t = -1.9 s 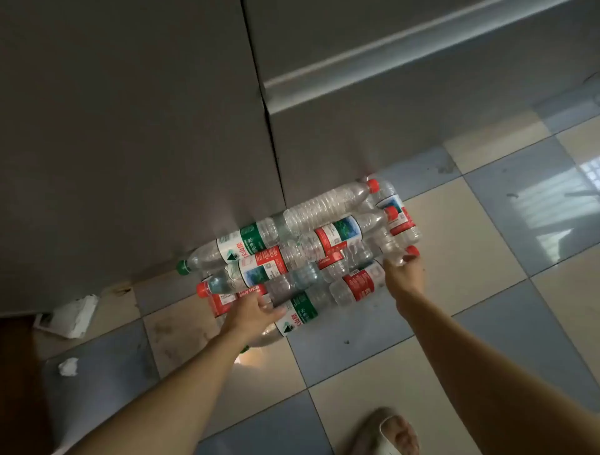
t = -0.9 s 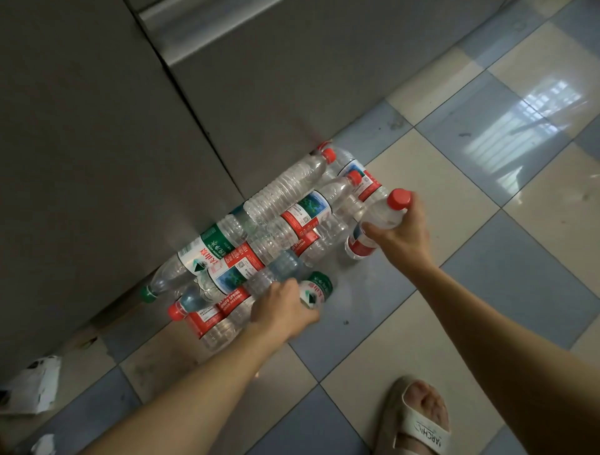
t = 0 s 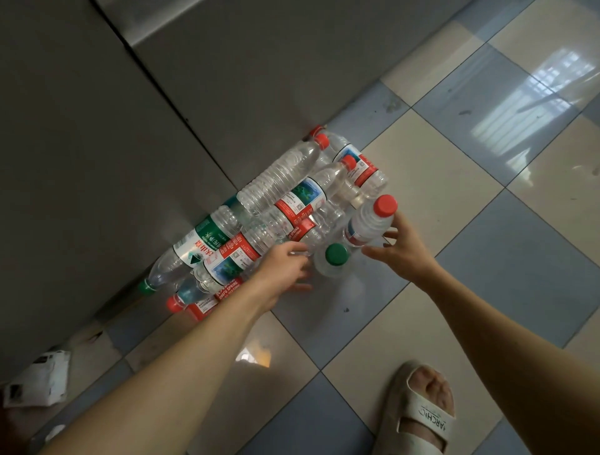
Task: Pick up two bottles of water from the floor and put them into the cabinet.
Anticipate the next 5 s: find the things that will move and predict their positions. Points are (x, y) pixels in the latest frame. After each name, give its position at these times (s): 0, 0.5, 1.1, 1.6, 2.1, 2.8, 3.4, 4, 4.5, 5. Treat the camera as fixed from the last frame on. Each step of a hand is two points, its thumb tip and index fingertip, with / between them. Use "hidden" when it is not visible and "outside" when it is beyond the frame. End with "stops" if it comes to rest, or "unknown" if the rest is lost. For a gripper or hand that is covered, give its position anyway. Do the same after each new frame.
red-capped, red-label water bottle: (367, 223) (367, 226) outside hidden hidden hidden hidden hidden hidden hidden
left hand: (310, 262)/(312, 248) (342, 279)/(329, 244) unknown

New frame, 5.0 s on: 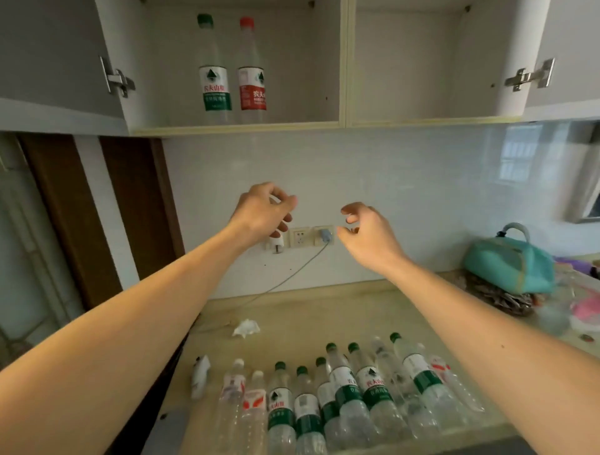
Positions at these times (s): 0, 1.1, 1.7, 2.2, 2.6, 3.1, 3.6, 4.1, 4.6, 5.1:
left hand: (295, 196)/(289, 201) outside outside outside outside outside outside outside outside outside
right hand: (341, 226)/(341, 211) outside outside outside outside outside outside outside outside outside

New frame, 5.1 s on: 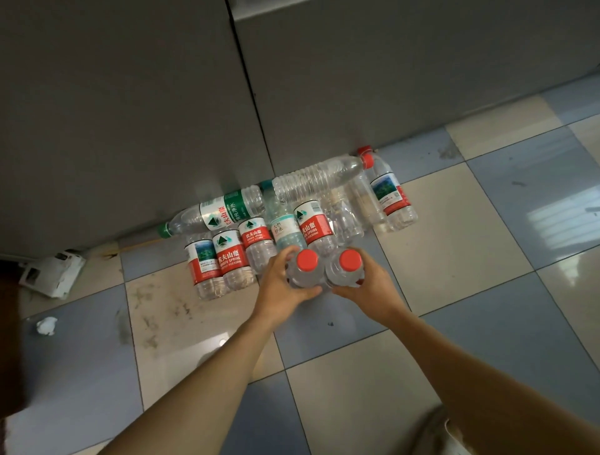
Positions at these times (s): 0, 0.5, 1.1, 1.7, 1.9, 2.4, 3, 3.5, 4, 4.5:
red-capped, red-label water bottle: (306, 268) (265, 257) hidden hidden hidden hidden hidden hidden hidden hidden
red-capped, red-label water bottle: (344, 267) (352, 243) hidden hidden hidden hidden hidden hidden hidden hidden
left hand: (323, 288)/(302, 250) (300, 279)/(270, 248) unknown
right hand: (329, 289)/(339, 252) (331, 273)/(343, 225) unknown

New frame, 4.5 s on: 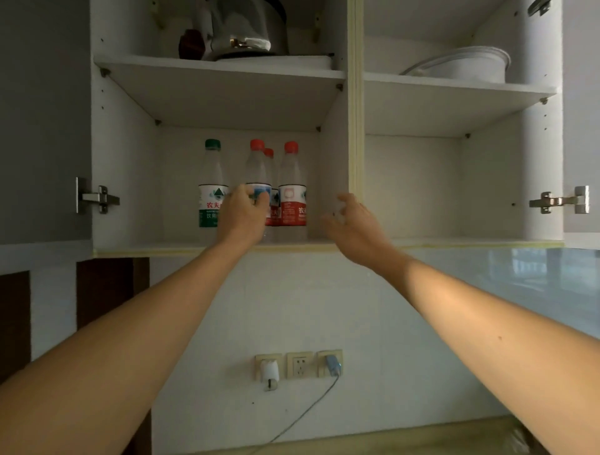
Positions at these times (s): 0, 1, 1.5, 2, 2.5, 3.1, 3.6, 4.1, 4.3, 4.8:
left hand: (263, 189)/(255, 191) outside outside outside outside outside outside outside unknown
right hand: (325, 214)/(338, 196) outside outside outside outside outside outside outside unknown

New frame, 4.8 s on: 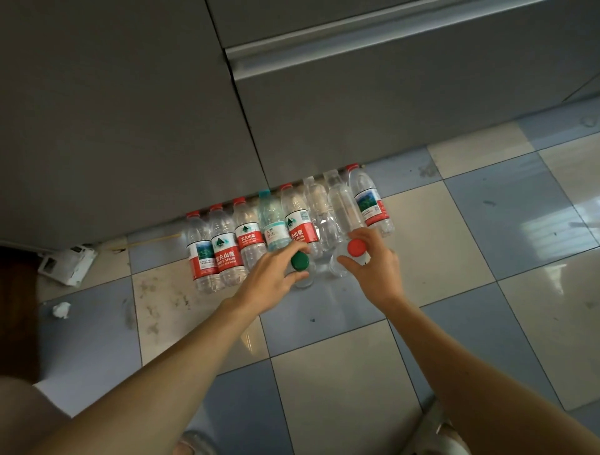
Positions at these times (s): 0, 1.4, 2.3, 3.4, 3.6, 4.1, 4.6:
green-capped, green-label water bottle: (301, 269) (165, 94) hidden hidden hidden hidden hidden
red-capped unlabeled clear bottle: (346, 259) (441, 56) hidden hidden hidden hidden hidden
left hand: (309, 275)/(310, 251) (290, 148)/(174, 88) unknown
right hand: (337, 258)/(352, 233) (365, 180)/(396, 65) unknown

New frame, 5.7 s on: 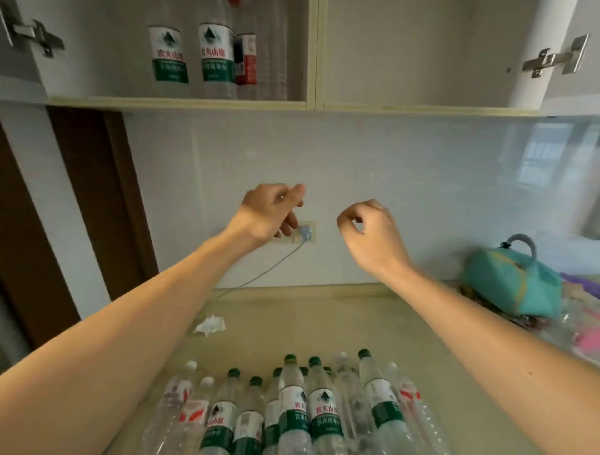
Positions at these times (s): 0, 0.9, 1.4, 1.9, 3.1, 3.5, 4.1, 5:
left hand: (300, 185)/(299, 208) outside outside outside outside outside outside outside
right hand: (343, 218)/(339, 224) outside outside outside outside outside outside outside

